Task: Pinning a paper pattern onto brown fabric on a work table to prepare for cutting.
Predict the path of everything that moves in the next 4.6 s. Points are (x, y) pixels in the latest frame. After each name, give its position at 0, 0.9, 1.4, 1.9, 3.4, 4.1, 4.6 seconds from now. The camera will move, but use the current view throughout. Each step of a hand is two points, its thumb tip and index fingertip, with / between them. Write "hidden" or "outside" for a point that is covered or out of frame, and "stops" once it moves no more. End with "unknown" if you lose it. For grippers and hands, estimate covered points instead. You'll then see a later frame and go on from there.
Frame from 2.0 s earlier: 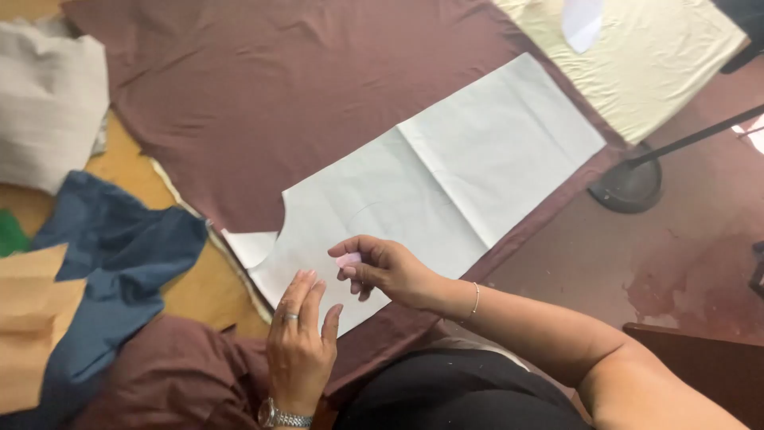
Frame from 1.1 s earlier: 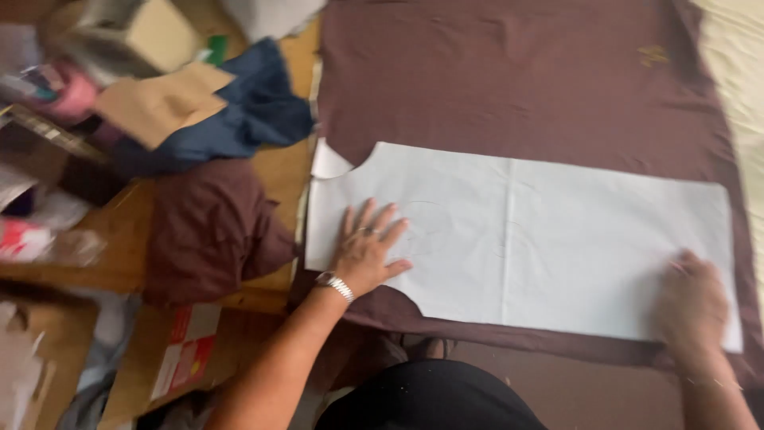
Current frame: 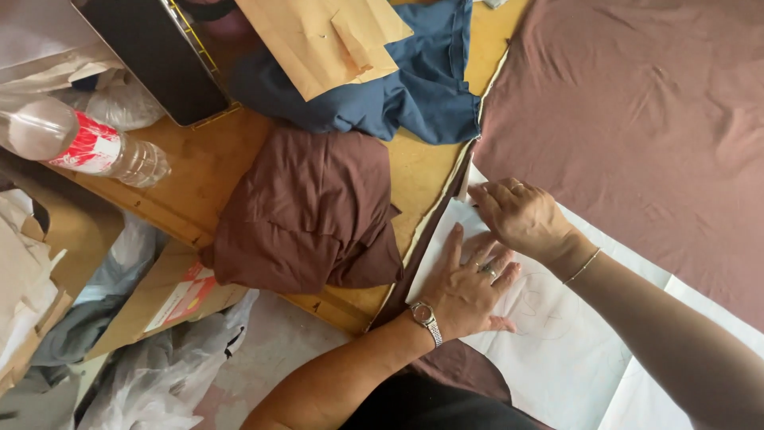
pink tailor's chalk: (548, 218) (532, 186) (493, 189) (531, 172) hidden hidden hidden
left hand: (516, 330)/(515, 267) (517, 292)/(493, 244) (508, 278)/(485, 238) (514, 276)/(488, 217) (510, 274)/(496, 219) stops
right hand: (483, 201)/(476, 193) (535, 191)/(531, 176) (483, 206)/(489, 179) (526, 189)/(519, 170) (463, 191)/(456, 189) (472, 191)/(456, 197) (476, 185)/(465, 191)

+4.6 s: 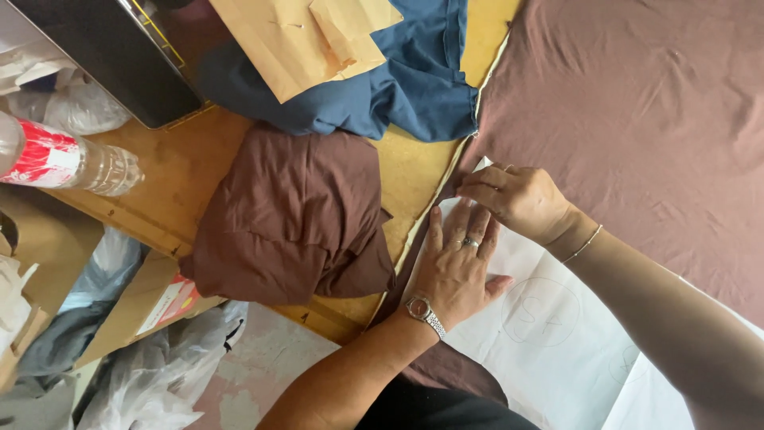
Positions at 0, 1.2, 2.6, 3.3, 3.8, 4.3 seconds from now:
pink tailor's chalk: hidden (460, 195) (517, 164) (491, 162) (547, 188) (540, 194)
right hand: (473, 186)/(461, 192) (466, 190)/(462, 191) (530, 170)/(527, 162) (498, 168)/(494, 163) (560, 192)/(553, 184) (549, 194)/(539, 195)

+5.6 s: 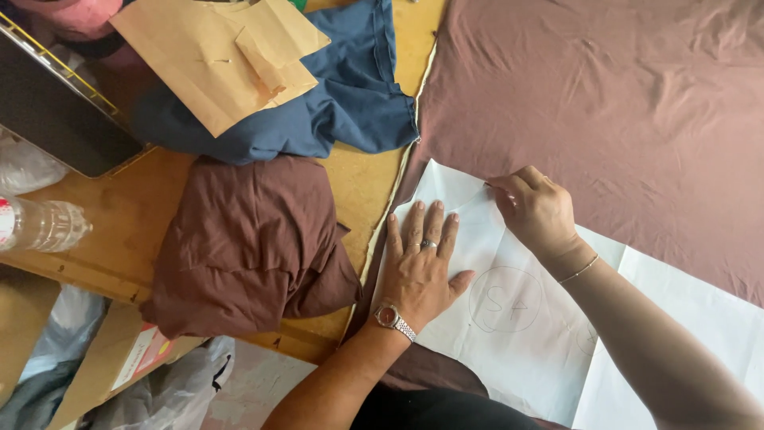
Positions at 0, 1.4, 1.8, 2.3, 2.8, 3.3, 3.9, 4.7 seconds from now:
pink tailor's chalk: (489, 185) (485, 311) (496, 317) (399, 223) (404, 210) (383, 250) (386, 258) (388, 317)
left hand: (473, 271)/(454, 215) (450, 228)/(453, 199) (427, 212)/(436, 213) (414, 210)/(424, 209) (419, 206)/(426, 211) (419, 208)/(427, 211) (395, 238)/(409, 210) (396, 236)/(416, 211)
right hand: (500, 188)/(495, 184) (483, 320)/(490, 317) (489, 315)/(494, 310) (400, 226)/(406, 222) (400, 213)/(406, 208) (380, 249)/(381, 255) (381, 258)/(382, 262) (380, 323)/(390, 318)

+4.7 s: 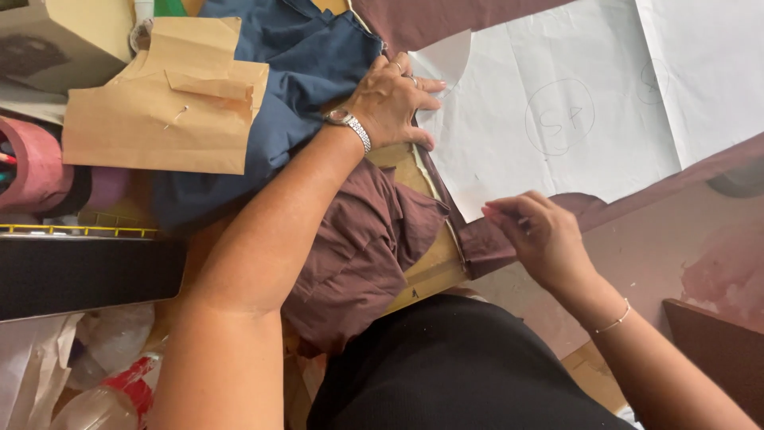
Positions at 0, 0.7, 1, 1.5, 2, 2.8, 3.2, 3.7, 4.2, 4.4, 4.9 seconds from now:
pink tailor's chalk: (488, 210) hidden hidden hidden hidden (573, 194) (587, 199) (592, 200) (597, 201) (619, 204) (621, 192)
left hand: (434, 149)/(432, 116) (469, 193)/(493, 192) (483, 182)/(520, 190) (457, 209)/(523, 185) (488, 210)/(507, 188) (500, 201)/(557, 181) (525, 192)/(566, 189) (539, 188)/(566, 181) (536, 186)/(566, 180) (536, 187)/(567, 179) (588, 180)/(585, 175)
right hand: (487, 220)/(490, 210) (487, 225)/(478, 215) (491, 227)/(481, 218) (540, 219)/(523, 205) (568, 210)/(552, 198) (585, 210)/(587, 207) (602, 209)/(602, 210) (598, 197)/(588, 198) (610, 206)/(608, 210) (634, 206)/(627, 204) (635, 198)/(627, 204)

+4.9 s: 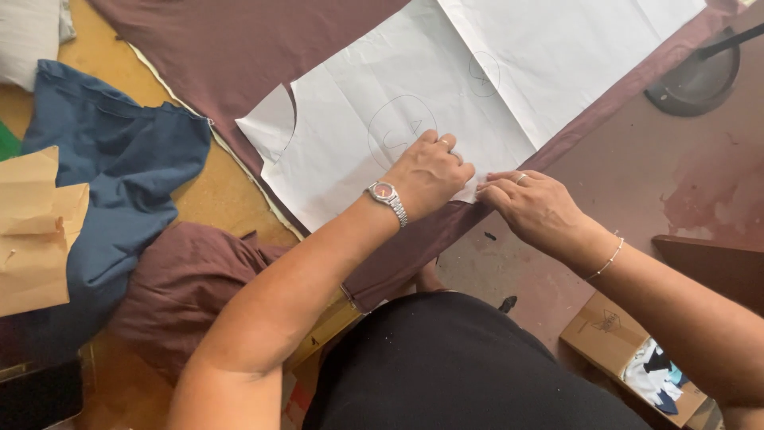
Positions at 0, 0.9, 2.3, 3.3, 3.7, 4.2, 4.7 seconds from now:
left hand: (457, 183)/(452, 180) (482, 176)/(507, 145) (479, 204)/(522, 125) (478, 208)/(527, 137) (478, 207)/(525, 139) (474, 207)/(518, 143) (476, 208)/(516, 146)
right hand: (492, 194)/(489, 201) (514, 191)/(499, 186) (556, 160)/(541, 158) (611, 112)/(590, 110) (640, 86)/(615, 89) (676, 56)/(650, 58) (705, 27)/(681, 31)

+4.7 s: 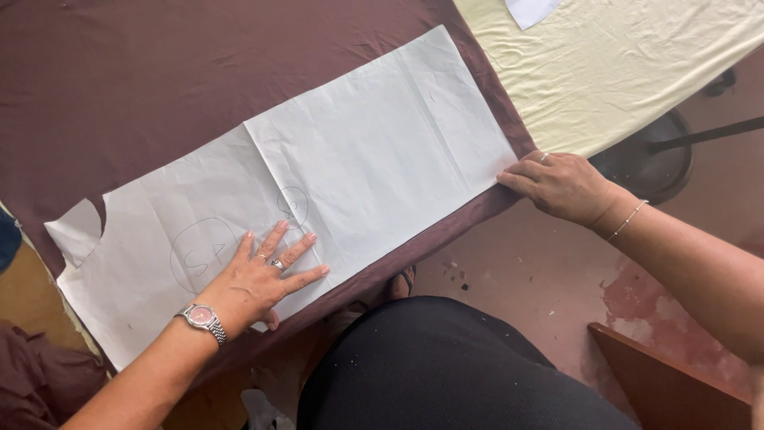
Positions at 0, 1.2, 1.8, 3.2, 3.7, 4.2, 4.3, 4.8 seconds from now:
pink tailor's chalk: hidden hidden hidden (450, 12) (459, 36) (462, 46) (464, 43) (478, 75)
left hand: (270, 328)/(325, 269) (266, 324)/(326, 265) (313, 324)/(335, 247) (481, 102)/(455, 52) (481, 108)/(451, 47) (481, 111)/(450, 48) (482, 110)/(451, 47) (481, 122)/(461, 52)
right hand: (523, 180)/(505, 178) (330, 203)/(320, 203) (453, 135)/(460, 140) (460, 8)/(454, 5) (463, 42)/(462, 35) (466, 51)/(462, 46) (469, 50)/(465, 43) (484, 81)/(480, 75)

